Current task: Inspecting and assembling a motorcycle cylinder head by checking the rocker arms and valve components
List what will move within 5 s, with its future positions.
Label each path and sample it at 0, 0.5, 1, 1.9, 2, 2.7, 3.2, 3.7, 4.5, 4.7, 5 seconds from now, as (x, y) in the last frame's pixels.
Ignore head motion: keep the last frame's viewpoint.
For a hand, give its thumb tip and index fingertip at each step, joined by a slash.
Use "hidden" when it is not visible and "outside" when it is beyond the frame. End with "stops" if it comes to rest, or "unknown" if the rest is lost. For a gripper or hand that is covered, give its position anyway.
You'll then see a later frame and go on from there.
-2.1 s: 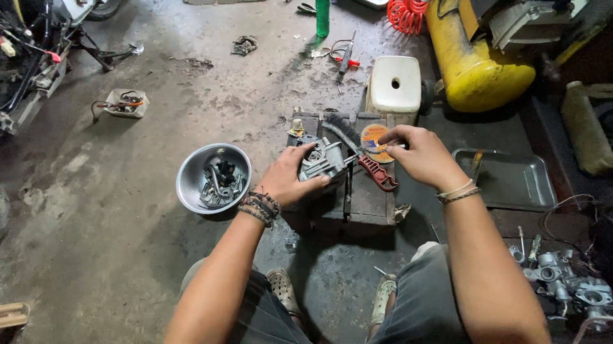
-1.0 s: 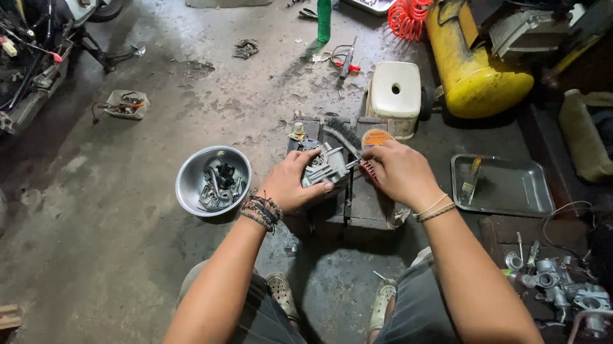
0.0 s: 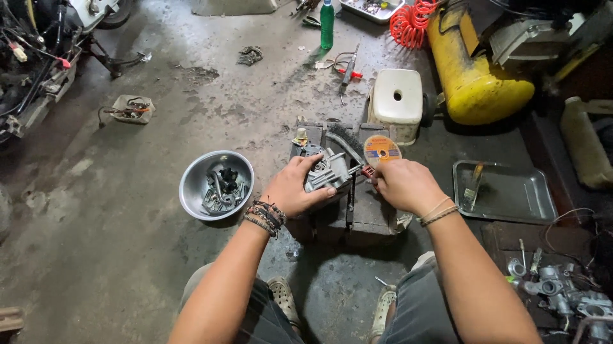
right hand: (380, 180)/(379, 183) (381, 171)/(375, 175) (375, 165)/(370, 165) (378, 174)/(378, 177) (376, 166)/(375, 166) (371, 166)/(368, 166) (371, 173)/(369, 171) (382, 164)/(375, 168) (375, 165)/(370, 165) (378, 175)/(374, 178) (372, 173)/(367, 176)

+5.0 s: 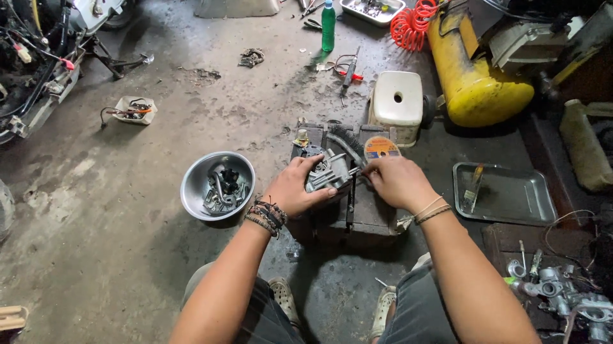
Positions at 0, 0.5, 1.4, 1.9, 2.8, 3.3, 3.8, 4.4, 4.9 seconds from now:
right hand: (372, 174)/(368, 176) (378, 179)/(376, 183) (372, 170)/(368, 172) (373, 171)/(370, 170) (383, 165)/(376, 165) (378, 164)/(373, 164) (373, 172)/(370, 173) (380, 166)/(379, 164) (376, 176)/(372, 178)

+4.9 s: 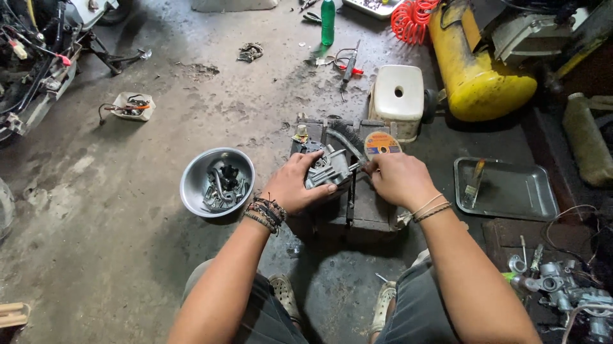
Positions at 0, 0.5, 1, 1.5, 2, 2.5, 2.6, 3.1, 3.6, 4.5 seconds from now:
right hand: (377, 172)/(372, 174) (378, 171)/(377, 174) (380, 161)/(373, 158) (373, 163)/(370, 162) (377, 172)/(372, 176) (374, 189)/(375, 191) (374, 178)/(373, 181) (381, 161)/(374, 164) (375, 159)/(368, 156) (371, 165)/(369, 166)

